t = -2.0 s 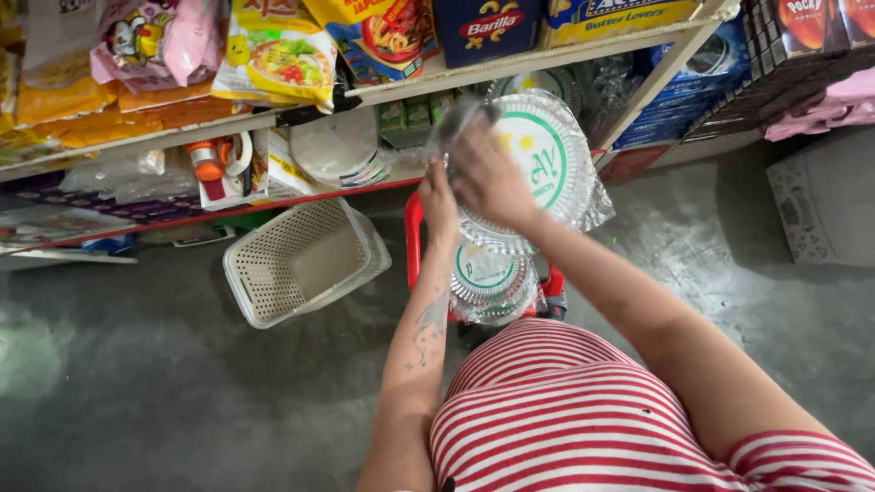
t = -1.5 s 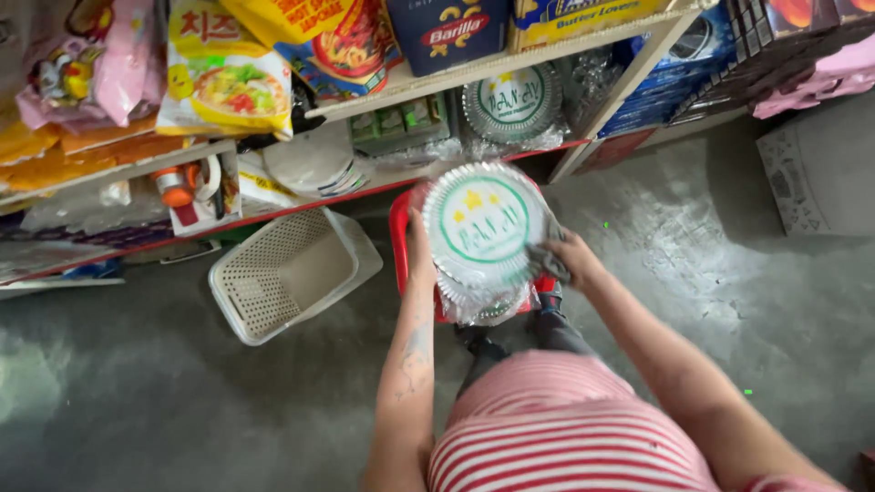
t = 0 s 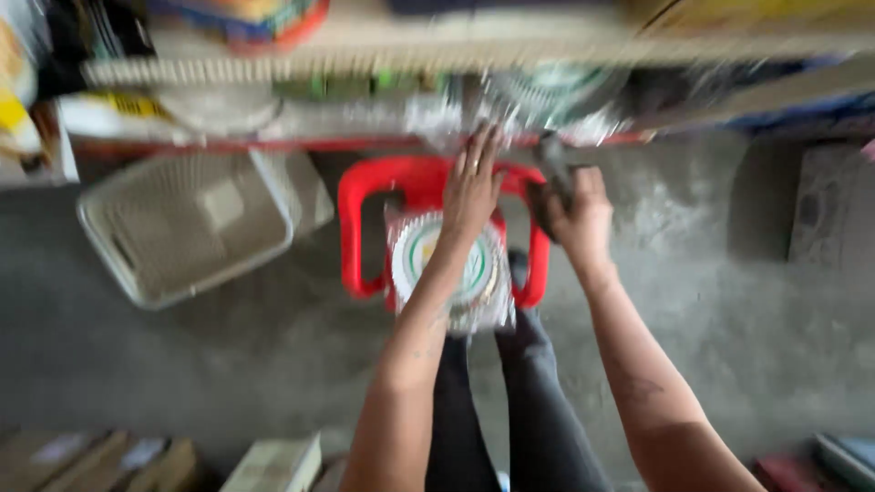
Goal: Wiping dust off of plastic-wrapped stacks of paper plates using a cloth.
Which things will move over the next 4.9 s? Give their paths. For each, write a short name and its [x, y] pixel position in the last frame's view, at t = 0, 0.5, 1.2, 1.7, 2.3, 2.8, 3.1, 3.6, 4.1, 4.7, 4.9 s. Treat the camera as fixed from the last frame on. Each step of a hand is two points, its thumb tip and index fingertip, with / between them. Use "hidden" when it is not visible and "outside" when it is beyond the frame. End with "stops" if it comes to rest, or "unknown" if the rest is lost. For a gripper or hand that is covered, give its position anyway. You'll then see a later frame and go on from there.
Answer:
dark gray cloth: [551, 178] [496, 255] [489, 262] [407, 234] [258, 261] [117, 405] hidden hidden hidden outside hidden
wrapped pack of silver paper plates: [446, 267] [454, 257] [450, 288] [474, 287] [405, 189] [452, 247] [534, 365] [825, 467] outside [357, 463] [173, 324]
left hand: [504, 170]/[498, 128] [411, 272]/[399, 274] [428, 311]/[420, 291] [401, 343]/[402, 277] [180, 249]/[231, 191] [125, 282]/[220, 241] [117, 387]/[190, 404] outside/[350, 466] unknown
right hand: [557, 197]/[572, 169] [494, 254]/[516, 241] [481, 282]/[496, 253] [383, 297]/[390, 250] [271, 370]/[195, 322] [164, 479]/outside [205, 491]/[93, 410] unknown

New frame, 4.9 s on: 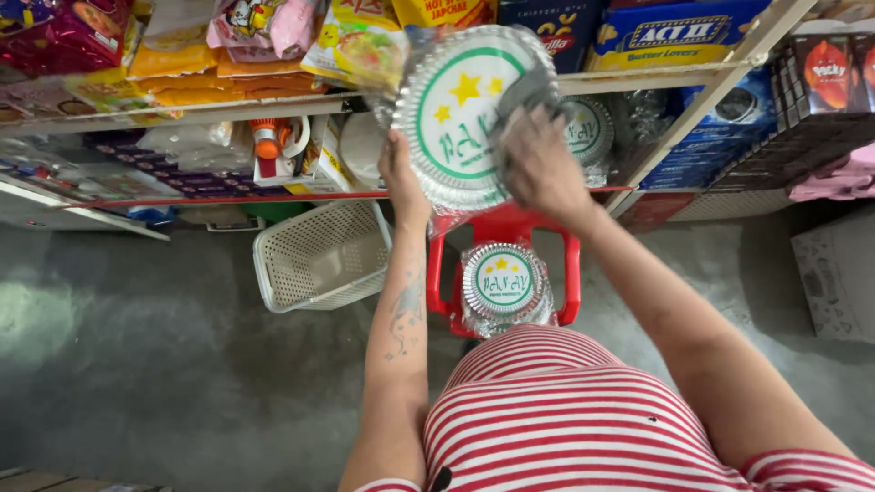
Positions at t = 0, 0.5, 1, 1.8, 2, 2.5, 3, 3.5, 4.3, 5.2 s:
dark gray cloth: [522, 107] [512, 66] [550, 98] [550, 52] [538, 58] [496, 79] [513, 49] [555, 68] [564, 105] [540, 120]
wrapped pack of silver paper plates: [472, 118] [515, 140] [490, 126] [545, 139] [547, 164] [552, 149] [537, 113] [498, 109] [481, 122] [521, 168]
left hand: [395, 134]/[410, 123] [437, 135]/[439, 160] [411, 129]/[432, 120] [464, 126]/[468, 157] [481, 137]/[493, 140] [483, 140]/[477, 123] [453, 126]/[462, 123] [429, 118]/[434, 112] [413, 137]/[420, 132] [455, 158]/[484, 148]
right hand: [505, 158]/[504, 122] [486, 121]/[487, 76] [516, 151]/[535, 103] [489, 119]/[518, 60] [493, 111]/[497, 98] [456, 124]/[455, 121] [472, 115]/[465, 69] [555, 53]/[578, 8] [545, 110]/[555, 77] [556, 145]/[547, 112]

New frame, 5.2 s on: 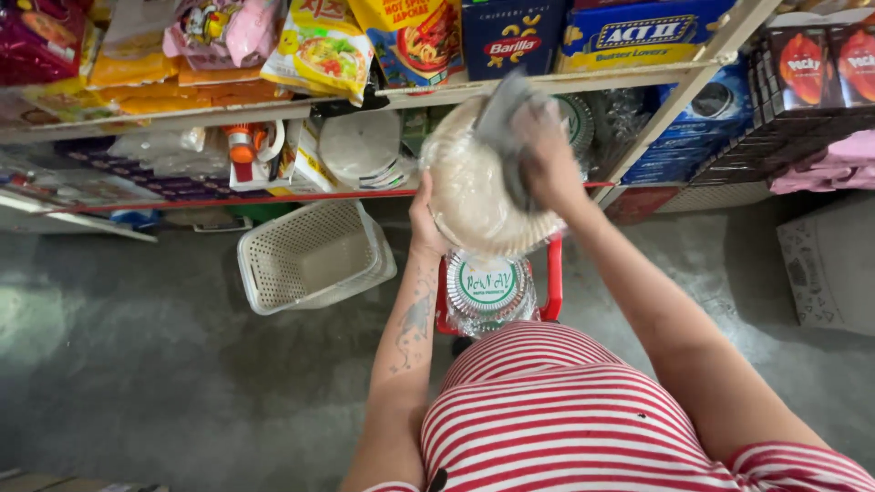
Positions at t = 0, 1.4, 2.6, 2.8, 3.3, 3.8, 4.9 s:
dark gray cloth: [509, 126] [458, 172] [432, 165] [489, 145] [475, 165] [571, 116] [473, 106]
wrapped pack of silver paper plates: [492, 175] [477, 141] [478, 143] [457, 146] [450, 151] [482, 148] [505, 151]
left hand: [425, 168]/[455, 155] [404, 152]/[442, 138] [403, 157]/[422, 148] [373, 146]/[404, 131] [426, 116]/[460, 124] [427, 164]/[429, 159] [422, 151]/[444, 159]
right hand: [526, 150]/[515, 118] [449, 213]/[441, 176] [437, 188]/[421, 159] [516, 164]/[499, 144] [483, 209]/[483, 164] [560, 123]/[576, 101] [470, 142]/[459, 105]

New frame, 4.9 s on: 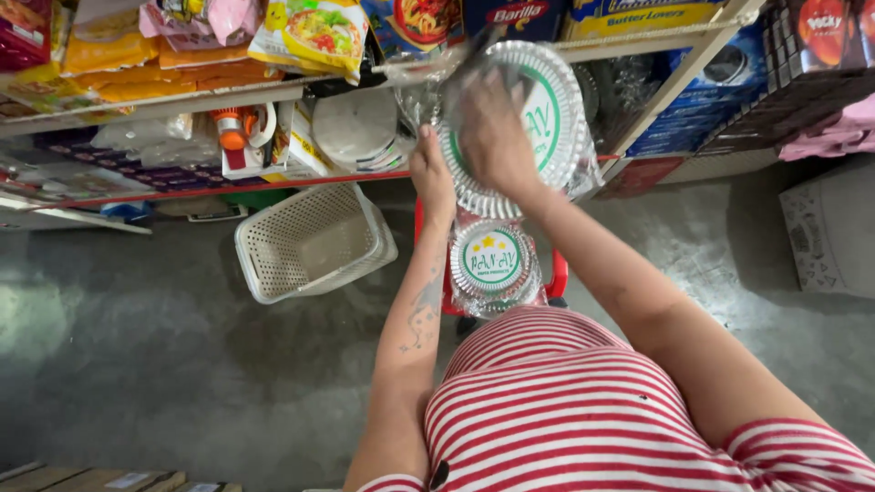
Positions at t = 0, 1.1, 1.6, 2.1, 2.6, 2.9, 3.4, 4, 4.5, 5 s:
dark gray cloth: [479, 82] [489, 99] [451, 160] [457, 125] [461, 163] [568, 126] [553, 106] [642, 228] [625, 160] [610, 126]
wrapped pack of silver paper plates: [513, 130] [492, 204] [447, 153] [496, 189] [471, 141] [518, 142] [605, 144] [672, 84] [627, 50] [583, 60]
left hand: [425, 132]/[448, 140] [437, 168]/[425, 149] [373, 150]/[395, 154] [416, 168]/[434, 171] [390, 155]/[405, 157] [430, 139]/[448, 147] [504, 153]/[511, 160] [574, 105]/[556, 133] [570, 139]/[556, 137] [545, 117]/[524, 101]
right hand: [475, 121]/[464, 81] [470, 100]/[484, 116] [430, 209]/[420, 183] [421, 177]/[415, 133] [441, 231]/[435, 198] [567, 142]/[573, 108] [516, 153]/[517, 111] [633, 206]/[631, 200] [625, 139]/[625, 132] [599, 119]/[610, 125]

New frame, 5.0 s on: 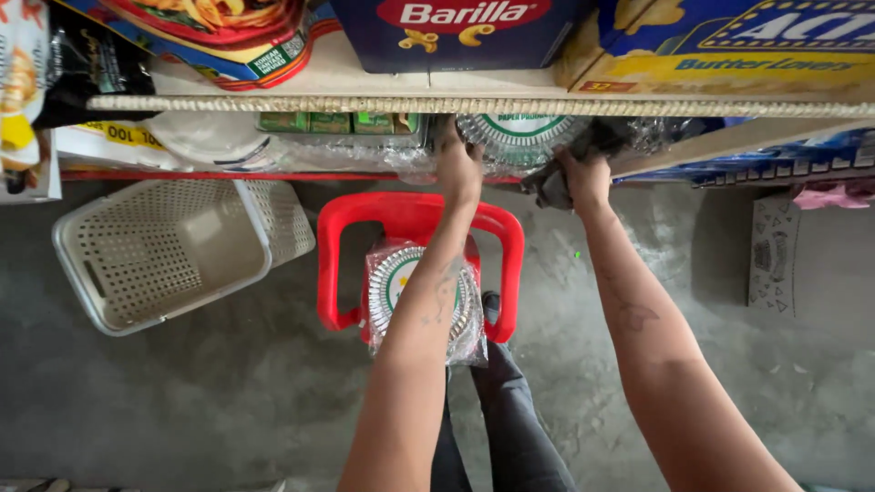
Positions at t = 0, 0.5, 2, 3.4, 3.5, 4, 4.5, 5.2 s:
dark gray cloth: [574, 161] [496, 277] [349, 279] [402, 158] [89, 221] [188, 318] [56, 129] [622, 22]
wrapped pack of silver paper plates: [520, 126] [627, 285] stops
wrapped pack of silver paper plates: [421, 294] [441, 292] [469, 232] [435, 169] [444, 141] [390, 71] [498, 151] [451, 115]
left hand: [480, 144]/[451, 116] [406, 298]/[383, 289] [332, 288]/[359, 288] [13, 426]/[113, 448] outside/[140, 367] outside/[61, 177] [18, 397]/[149, 409] [66, 314]/[211, 305]
right hand: [560, 151]/[575, 156] [488, 285]/[504, 276] [346, 360]/[329, 329] [300, 303]/[267, 176] [141, 419]/[48, 328] [217, 422]/[160, 387] [188, 329]/outside [377, 243]/[403, 40]

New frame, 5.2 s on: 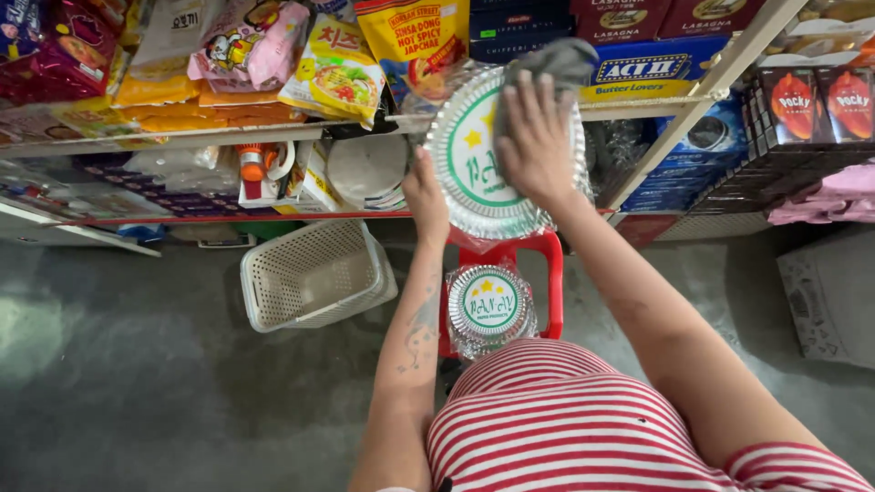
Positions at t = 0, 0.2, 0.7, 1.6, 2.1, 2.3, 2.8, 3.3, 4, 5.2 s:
dark gray cloth: [547, 79] [456, 124] [438, 109] [530, 150] [520, 164] [452, 196] [453, 149] [475, 137] [492, 137] [522, 130]
wrapped pack of silver paper plates: [503, 153] [503, 141] [492, 143] [444, 142] [488, 166] [492, 169] [499, 161] [503, 194] [496, 197] [510, 188]
left hand: [418, 153]/[439, 170] [409, 151]/[425, 153] [393, 146]/[418, 163] [362, 141]/[385, 145] [457, 154]/[452, 141] [428, 168]/[466, 161] [423, 174]/[454, 163] [433, 181]/[454, 166] [429, 176]/[449, 170] [447, 188]/[440, 175]
right hand: [497, 138]/[511, 85] [433, 206]/[420, 172] [416, 173]/[407, 137] [504, 163]/[512, 134] [520, 196]/[532, 175] [452, 252]/[447, 205] [437, 203]/[431, 158] [443, 176]/[436, 136] [474, 163]/[469, 126] [508, 144]/[531, 103]

